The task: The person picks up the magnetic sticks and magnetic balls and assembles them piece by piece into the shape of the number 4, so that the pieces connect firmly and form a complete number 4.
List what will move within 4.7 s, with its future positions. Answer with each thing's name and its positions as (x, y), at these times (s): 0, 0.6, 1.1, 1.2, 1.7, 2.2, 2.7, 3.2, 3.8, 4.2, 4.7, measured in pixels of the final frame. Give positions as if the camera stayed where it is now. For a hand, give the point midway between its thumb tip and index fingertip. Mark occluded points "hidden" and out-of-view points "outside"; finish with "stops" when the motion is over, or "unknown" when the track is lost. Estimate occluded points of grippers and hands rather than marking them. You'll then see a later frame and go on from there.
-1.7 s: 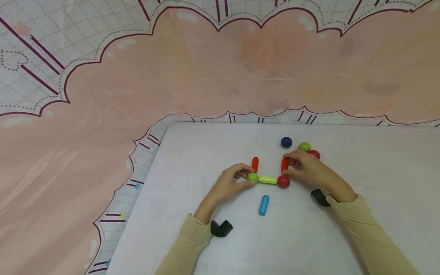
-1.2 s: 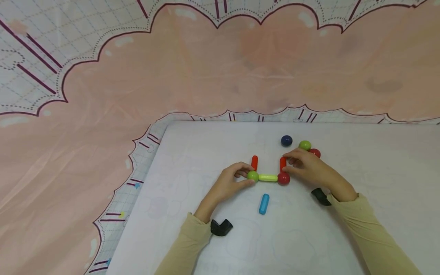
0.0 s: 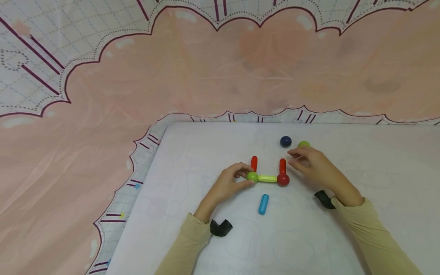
red magnetic ball: (313, 154) (313, 154) (313, 154) (314, 154) (316, 155) (315, 155) (307, 153) (295, 154) (282, 152) (279, 152) (270, 150)
right hand: (284, 159) (295, 153) (303, 152) (305, 152) (308, 155) (309, 155) (299, 153) (288, 154) (275, 152) (271, 152) (263, 150)

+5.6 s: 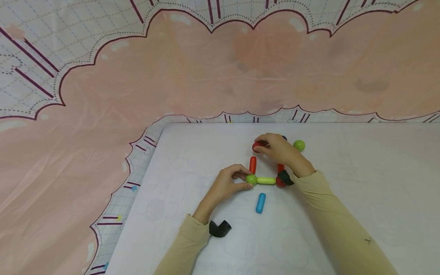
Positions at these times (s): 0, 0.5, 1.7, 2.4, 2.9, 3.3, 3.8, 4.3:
right hand: (250, 146) (248, 150) (250, 151) (250, 149) (265, 143) (275, 143) (285, 144) (290, 147)

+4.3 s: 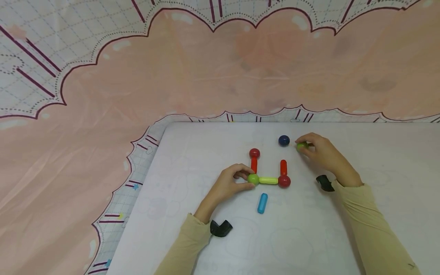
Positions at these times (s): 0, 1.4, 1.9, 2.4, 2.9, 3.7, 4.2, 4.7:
green magnetic ball: (302, 146) (299, 147) (299, 148) (298, 150) (295, 153) (289, 154) (285, 155) (283, 155)
left hand: (249, 179) (271, 175) (278, 178) stops
right hand: (292, 147) (291, 147) (291, 148) (288, 151) (285, 154) (281, 154) (276, 155) (276, 154)

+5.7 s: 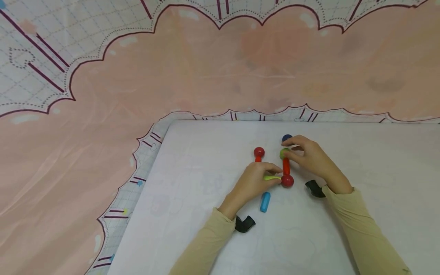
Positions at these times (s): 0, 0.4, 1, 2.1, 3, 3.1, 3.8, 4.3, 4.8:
light blue magnetic stick: (265, 202) (265, 202) (265, 202) (265, 202) (262, 207) (263, 206) (285, 201) (298, 199) (295, 196)
left hand: (277, 176) (277, 177) (269, 176) stops
right hand: (278, 151) (282, 154) (279, 171) (267, 194) (254, 208) (257, 208) (278, 204) (292, 204) (289, 198)

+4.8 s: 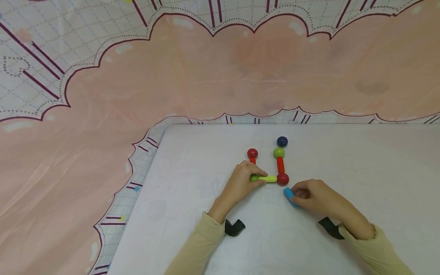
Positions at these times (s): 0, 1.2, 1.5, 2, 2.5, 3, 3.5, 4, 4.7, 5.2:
dark blue magnetic ball: (282, 141) (282, 141) (282, 141) (282, 141) (282, 141) (282, 141) (282, 141) (281, 142) (287, 147) (290, 149)
right hand: (285, 199) (279, 195) (278, 195) (284, 189) (287, 171) (284, 157) (279, 148) (277, 146) (281, 148) (283, 149)

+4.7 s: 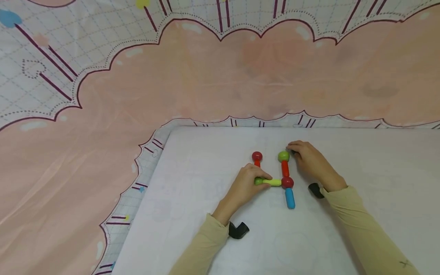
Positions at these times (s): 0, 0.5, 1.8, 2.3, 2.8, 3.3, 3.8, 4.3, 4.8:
dark blue magnetic ball: (291, 150) (295, 152) (303, 162) (303, 169) (304, 178) (303, 188) (302, 199) (299, 205) (294, 208)
right hand: (286, 152) (287, 152) (292, 163) (294, 169) (296, 179) (295, 190) (294, 200) (292, 207) (288, 210)

